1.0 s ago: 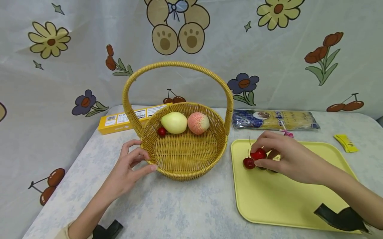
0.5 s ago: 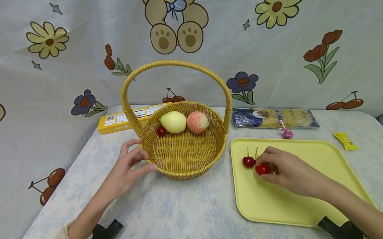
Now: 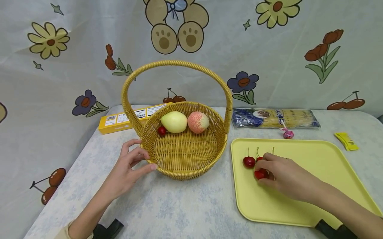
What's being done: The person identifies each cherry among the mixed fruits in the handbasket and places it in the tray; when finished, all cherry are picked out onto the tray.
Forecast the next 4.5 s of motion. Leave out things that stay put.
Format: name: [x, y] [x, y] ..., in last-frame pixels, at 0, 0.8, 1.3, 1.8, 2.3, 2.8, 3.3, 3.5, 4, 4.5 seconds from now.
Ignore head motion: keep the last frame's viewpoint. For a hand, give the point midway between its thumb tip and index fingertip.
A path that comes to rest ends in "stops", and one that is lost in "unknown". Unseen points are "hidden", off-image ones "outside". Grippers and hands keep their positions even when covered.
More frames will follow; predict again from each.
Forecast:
red cherry: [162, 131] [162, 131] [162, 131] [162, 131] [162, 134] [162, 137] [162, 139] [161, 139] [171, 140] [183, 141]
right hand: [260, 179] [260, 173] [234, 154] [182, 145] [163, 144] [157, 144] [162, 147] [161, 147] [161, 146] [177, 145]

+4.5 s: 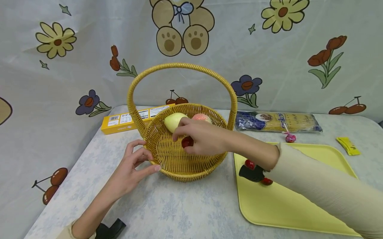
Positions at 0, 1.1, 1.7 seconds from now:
red cherry: [187, 143] [280, 164] [292, 171]
right hand: [182, 147] [277, 168] [291, 175]

